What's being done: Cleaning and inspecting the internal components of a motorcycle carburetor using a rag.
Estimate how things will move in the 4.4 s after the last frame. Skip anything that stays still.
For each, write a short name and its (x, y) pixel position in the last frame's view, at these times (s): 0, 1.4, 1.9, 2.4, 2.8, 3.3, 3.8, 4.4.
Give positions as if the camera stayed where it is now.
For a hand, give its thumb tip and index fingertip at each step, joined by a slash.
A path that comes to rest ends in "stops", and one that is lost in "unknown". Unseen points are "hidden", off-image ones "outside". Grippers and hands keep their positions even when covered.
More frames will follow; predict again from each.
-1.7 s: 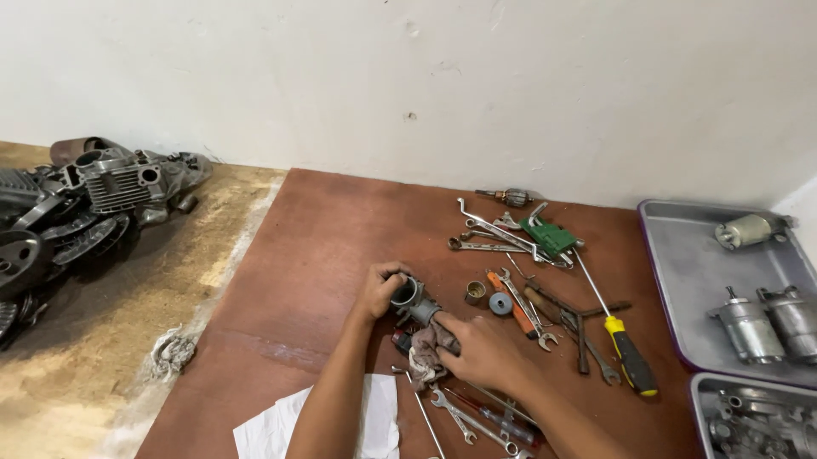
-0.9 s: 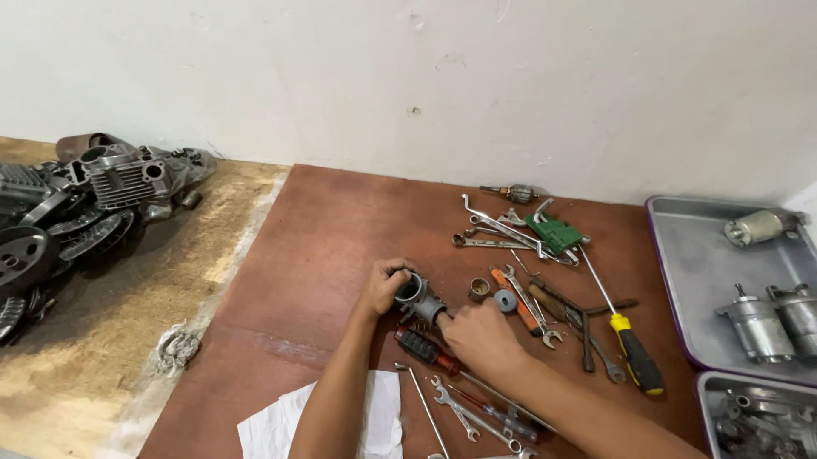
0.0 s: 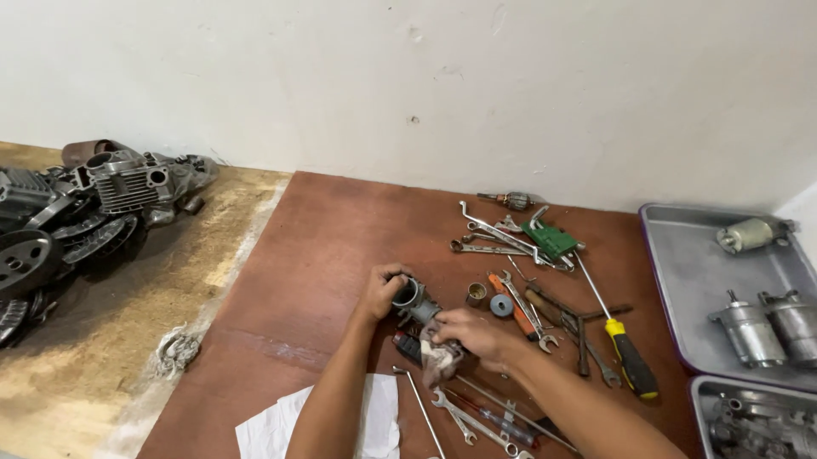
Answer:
dirty pinkish-grey rag: (439, 358) (455, 326) (449, 315) (453, 317) (449, 312) (440, 355) (450, 365) (481, 364)
right hand: (421, 340)/(423, 322) (466, 332)/(443, 320) (457, 324)/(459, 319) (467, 328)/(468, 324) (467, 320)/(465, 318) (429, 367)/(440, 358) (454, 349)/(427, 319) (493, 393)/(468, 344)

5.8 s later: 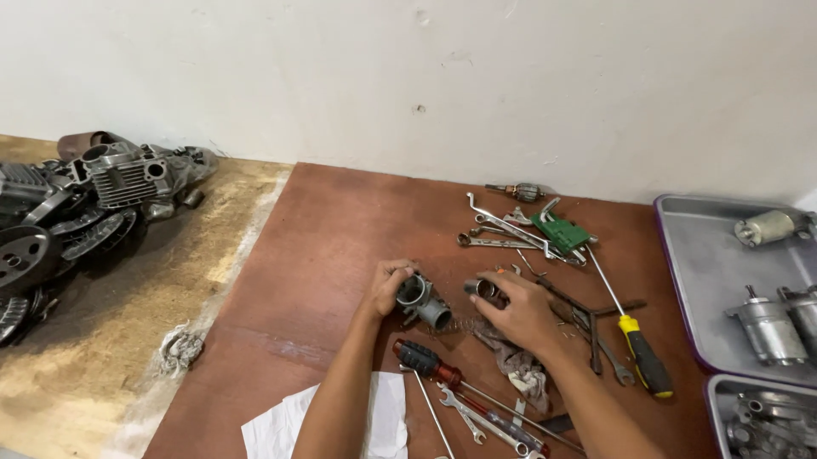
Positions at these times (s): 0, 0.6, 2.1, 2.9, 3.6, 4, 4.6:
grey metal carburetor body: (421, 301) (424, 303) (408, 291) (396, 293) (400, 294) (408, 298) (408, 296)
cylindrical metal throttle slide: (483, 291) (486, 303) (484, 298) (479, 297) (465, 302) stops
left hand: (413, 270)/(423, 276) (410, 274)/(423, 277) (386, 260)/(409, 267) (377, 250)/(407, 259) (385, 253)/(412, 259) (401, 260)/(422, 265) (401, 259)/(424, 268)
right hand: (475, 299)/(480, 277) (488, 325)/(496, 300) (485, 316)/(492, 288) (481, 307)/(476, 288) (470, 308)/(461, 289) (472, 309)/(460, 287) (511, 333)/(520, 327)

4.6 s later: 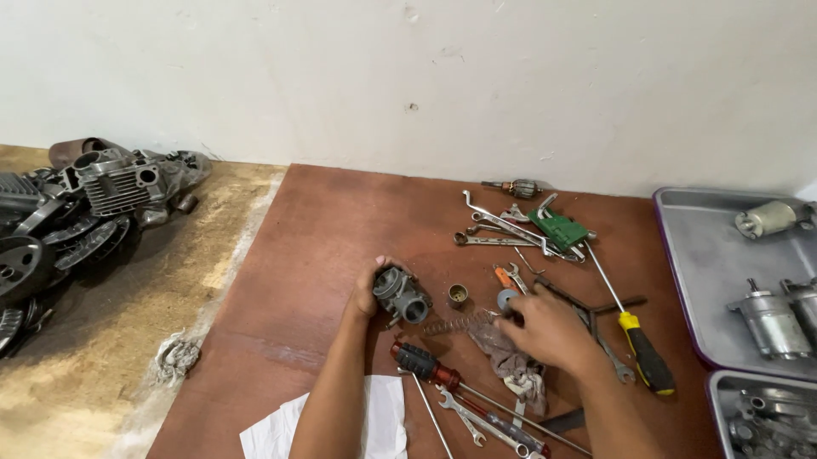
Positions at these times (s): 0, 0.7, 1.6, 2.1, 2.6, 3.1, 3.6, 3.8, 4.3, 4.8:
dirty pinkish-grey rag: (513, 362) (527, 340) (524, 343) (485, 337) (511, 323) stops
small dark piece of sandpaper: (512, 316) (544, 307) (522, 315) (510, 319) (501, 332) (489, 347) (473, 367) (487, 349) (481, 354) (491, 333)
right hand: (505, 330)/(514, 323) (535, 316)/(541, 304) (510, 350)/(508, 340) (494, 332)/(490, 321) (471, 375)/(453, 356) (443, 395)/(435, 388) (462, 350)/(457, 349) (482, 331)/(482, 327) (474, 336)/(473, 335) (496, 333)/(499, 333)

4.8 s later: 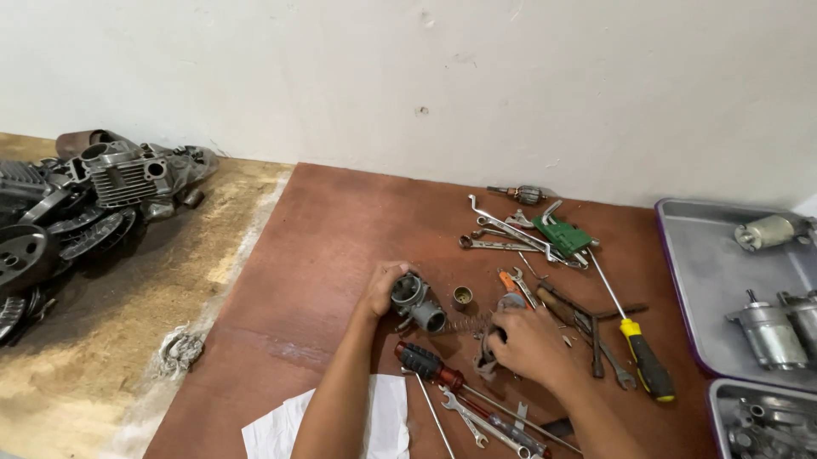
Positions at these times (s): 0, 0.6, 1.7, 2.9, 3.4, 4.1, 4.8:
cylindrical metal throttle slide: (463, 298) (475, 305) (439, 325) stops
right hand: (499, 336)/(502, 335) (461, 311)/(471, 290) (437, 337)/(443, 314) stops

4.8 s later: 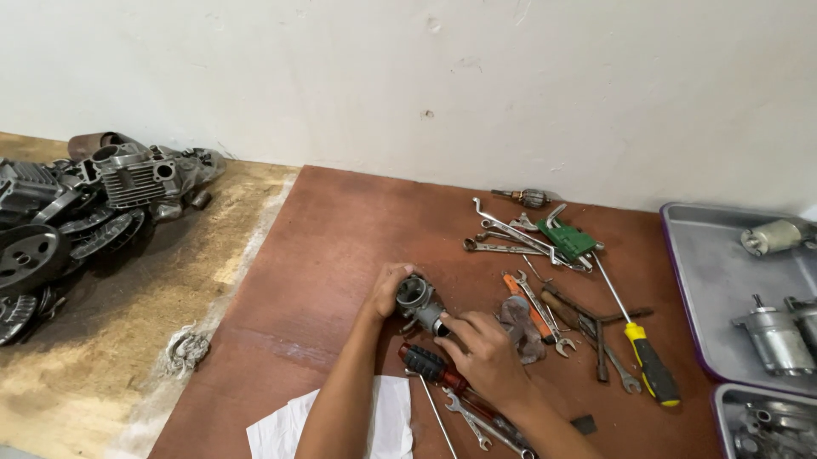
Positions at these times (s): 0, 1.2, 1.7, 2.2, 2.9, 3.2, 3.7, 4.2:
dirty pinkish-grey rag: (522, 328) (522, 328) (522, 328) (522, 328) (522, 328) (522, 328) (502, 343) (523, 325)
cylindrical metal throttle slide: (440, 328) (442, 326) (443, 325) (444, 327) (486, 285) stops
right hand: (443, 342)/(444, 317) (448, 352)/(446, 326) (450, 349)/(447, 326) (458, 344)/(452, 334) (488, 290)/(491, 286) (485, 294)/(485, 286) (513, 350)/(506, 335) (449, 344)/(446, 330)

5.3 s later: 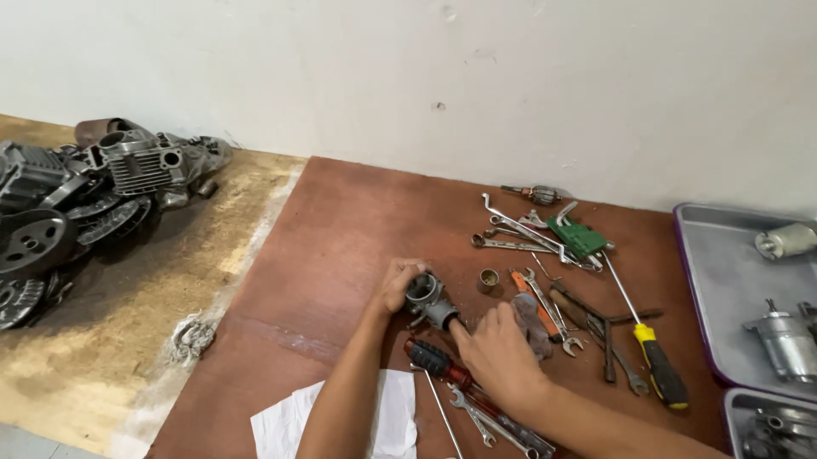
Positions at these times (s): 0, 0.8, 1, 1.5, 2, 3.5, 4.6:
right hand: (477, 338)/(477, 327) (464, 324)/(468, 321) (469, 333)/(470, 323) (453, 372)/(448, 330) (440, 354)/(417, 319) (441, 357)/(447, 337) (468, 343)/(465, 327)

